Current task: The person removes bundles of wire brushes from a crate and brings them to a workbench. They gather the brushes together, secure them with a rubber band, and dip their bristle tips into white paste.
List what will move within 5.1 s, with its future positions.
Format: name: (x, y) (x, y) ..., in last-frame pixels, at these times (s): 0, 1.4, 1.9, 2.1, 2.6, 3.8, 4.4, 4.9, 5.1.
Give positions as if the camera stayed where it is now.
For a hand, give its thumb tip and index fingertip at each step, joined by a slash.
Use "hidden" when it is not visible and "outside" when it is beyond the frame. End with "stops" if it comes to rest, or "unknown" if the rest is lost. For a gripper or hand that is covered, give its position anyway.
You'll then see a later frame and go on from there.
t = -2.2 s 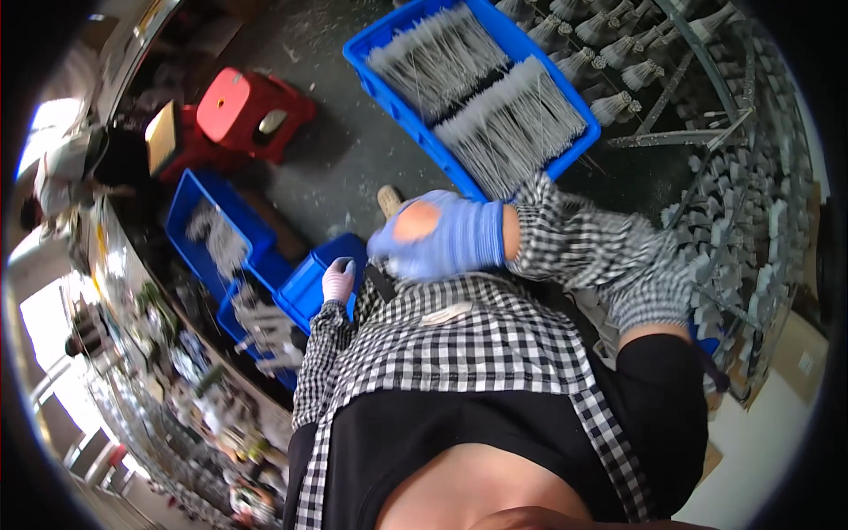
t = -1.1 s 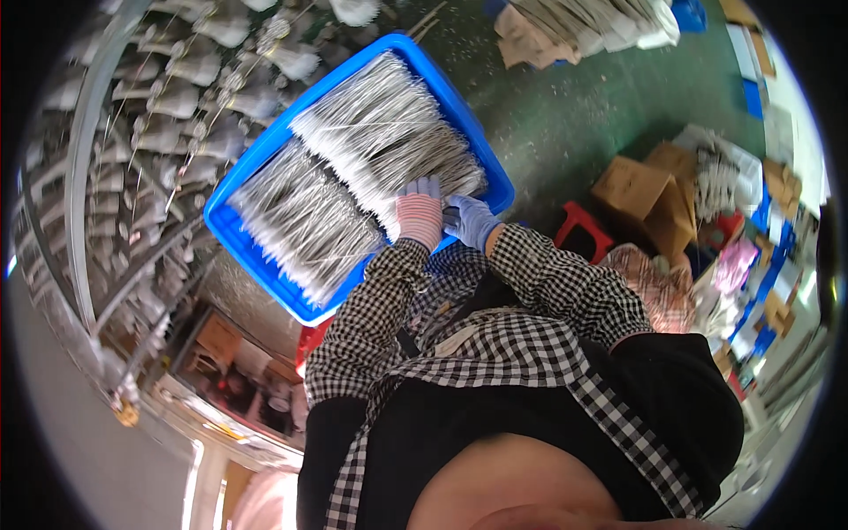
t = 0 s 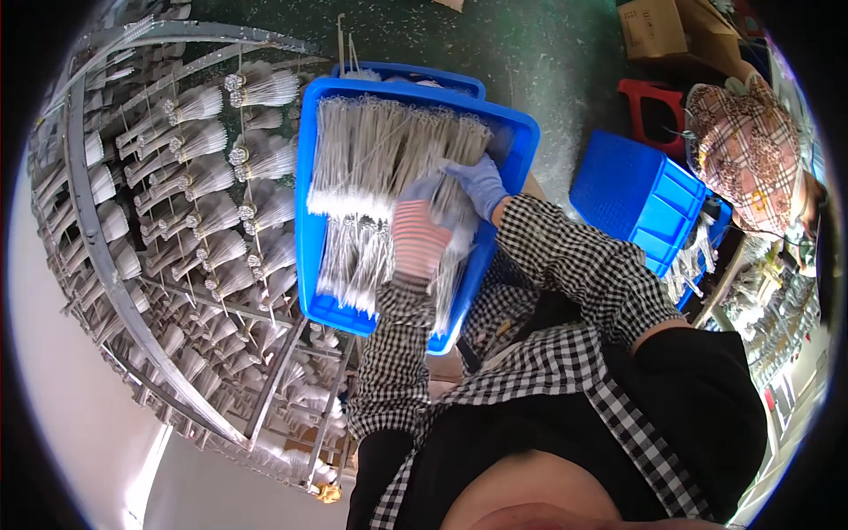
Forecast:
bundle of wire brushes: (400, 166) (414, 158) (427, 155) (424, 156) (423, 159) (405, 185) (380, 178) (345, 154) (335, 144)
left hand: (444, 201)/(420, 171) (384, 159)/(355, 126) (407, 157)/(362, 128) (415, 164)/(375, 139) (408, 166)/(366, 140) (397, 188)/(361, 154) (372, 187)/(350, 150) (338, 165)/(319, 122) (327, 156)/(313, 115)
right hand: (444, 159)/(458, 149) (439, 150)/(452, 140) (448, 150)/(462, 141) (440, 165)/(460, 151) (430, 162)/(452, 143) (410, 186)/(413, 159) (394, 201)/(395, 158) (360, 161)/(367, 131) (347, 154)/(351, 126)

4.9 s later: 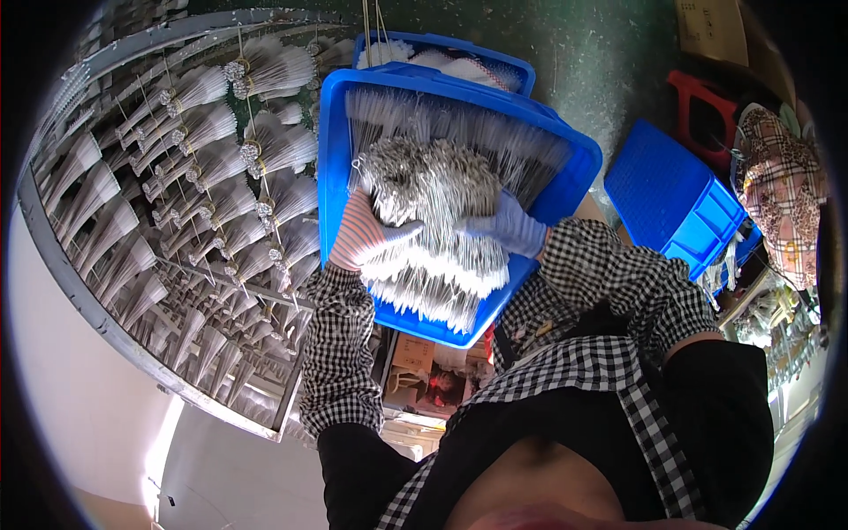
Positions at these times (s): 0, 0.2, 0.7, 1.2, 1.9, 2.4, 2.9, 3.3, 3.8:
bundle of wire brushes: (431, 209) (382, 191) (329, 225) hidden outside outside outside outside (412, 528)
left hand: (423, 224)/(394, 161) (408, 210)/(385, 150) (403, 246)/(373, 163) (350, 464)/(320, 388) outside outside outside outside (412, 522)/(407, 524)
right hand: (456, 230)/(452, 171) (439, 219)/(433, 166) (430, 246)/(425, 183) (383, 437)/(345, 392) outside outside outside (412, 527)/(406, 525) (414, 514)/(412, 512)

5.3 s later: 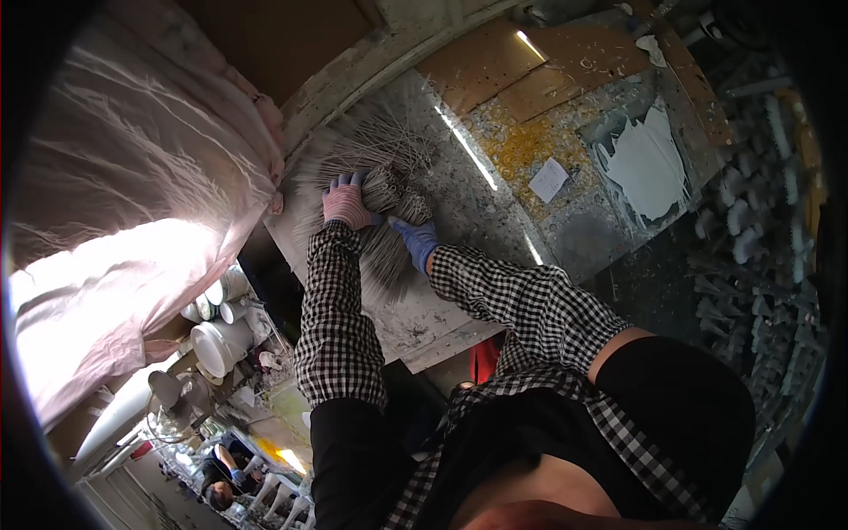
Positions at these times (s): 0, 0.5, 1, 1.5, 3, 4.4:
bundle of wire brushes: (382, 212) (483, 227) (502, 481) hidden hidden hidden
left hand: (378, 222)/(364, 170) (417, 229)/(402, 177) (516, 350)/(506, 346) (579, 246)/(587, 233) (612, 232)/(601, 221) (617, 209)/(616, 194)
right hand: (389, 217)/(413, 214) (518, 270)/(518, 254) (617, 227)/(612, 218) (635, 273)/(632, 268) (675, 307)/(675, 300) (680, 326)/(677, 314)

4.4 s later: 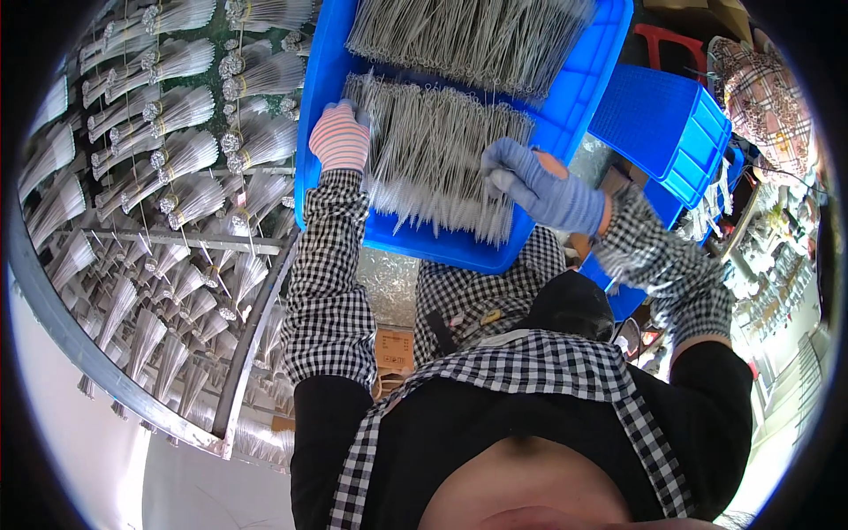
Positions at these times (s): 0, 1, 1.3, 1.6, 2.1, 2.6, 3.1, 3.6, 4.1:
bundle of wire brushes: (435, 156) (435, 156) (435, 156) (435, 156) (435, 156) (435, 156) (424, 146) (415, 135) (435, 148)
single wire brush: hidden hidden hidden hidden outside (448, 191) hidden hidden hidden
left hand: (361, 118)/(348, 108) (411, 170)/(424, 153) (392, 95)/(393, 78) outside outside (370, 157)/(368, 128) (375, 135)/(332, 115) (385, 125)/(345, 122) (407, 142)/(367, 126)
right hand: (494, 194)/(482, 180) outside (418, 5)/outside outside outside (472, 178)/(444, 168) (474, 159)/(522, 135) (418, 155)/(474, 145) (449, 149)/(491, 153)

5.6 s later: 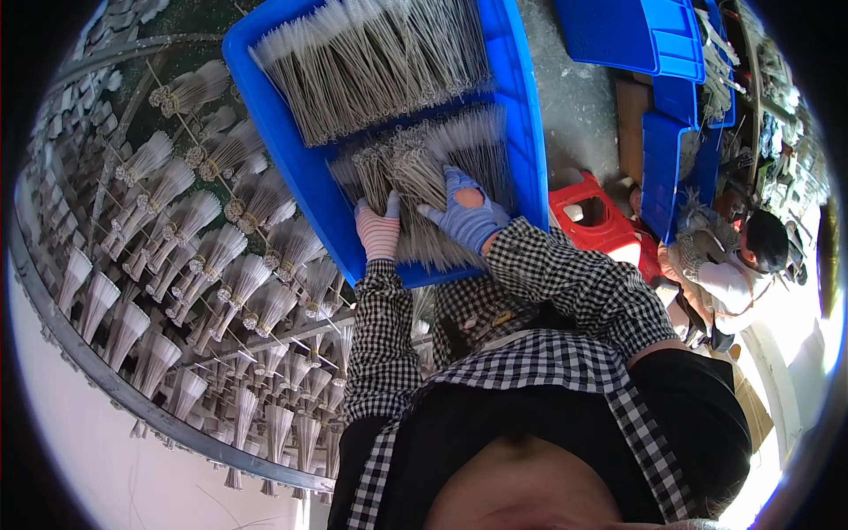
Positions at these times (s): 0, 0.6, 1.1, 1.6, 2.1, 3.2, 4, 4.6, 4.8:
bundle of wire brushes: (411, 192) (414, 193) (413, 196) (406, 219) (405, 221) (435, 217) (426, 227) (517, 311) (547, 281)
left hand: (398, 192)/(366, 195) (394, 193)/(367, 188) (394, 198)/(378, 192) (394, 242)/(373, 207) (390, 228)/(370, 203) (427, 232)/(405, 184) (439, 246)/(410, 188) (530, 311)/(504, 267) (570, 291)/(535, 248)
right hand: (421, 209)/(452, 165) (429, 198)/(455, 161) (422, 194)/(452, 157) (430, 240)/(428, 176) (422, 228)/(420, 165) (450, 222)/(442, 146) (462, 243)/(436, 165) (573, 311)/(539, 247) (605, 236)/(554, 169)

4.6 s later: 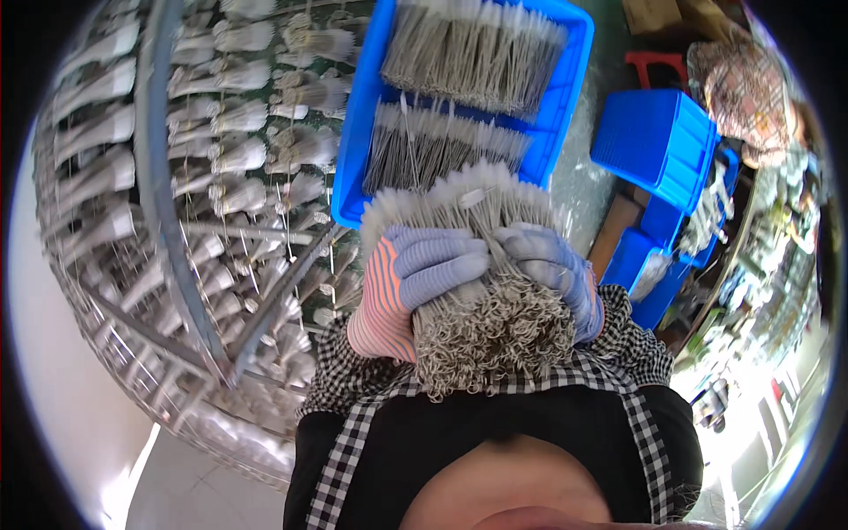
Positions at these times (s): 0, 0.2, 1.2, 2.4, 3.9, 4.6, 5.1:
bundle of wire brushes: (480, 285) (517, 258) (595, 206) (382, 282) (315, 280) stops
red plastic stool: (564, 253) (564, 253) (564, 253) (564, 253) (564, 253) (625, 168) (536, 115)
left hand: (474, 314)/(478, 245) (528, 305)/(527, 227) (613, 222)/(590, 84) (356, 287)/(329, 260) (385, 239)/(334, 239) (395, 235)/(353, 234) (381, 238)/(339, 235)
right hand: (516, 334)/(519, 244) (573, 277)/(549, 201) (647, 214)/(658, 104) (368, 278)/(349, 253) (531, 178)/(522, 180) (605, 199)/(602, 190) (552, 155)/(549, 138)

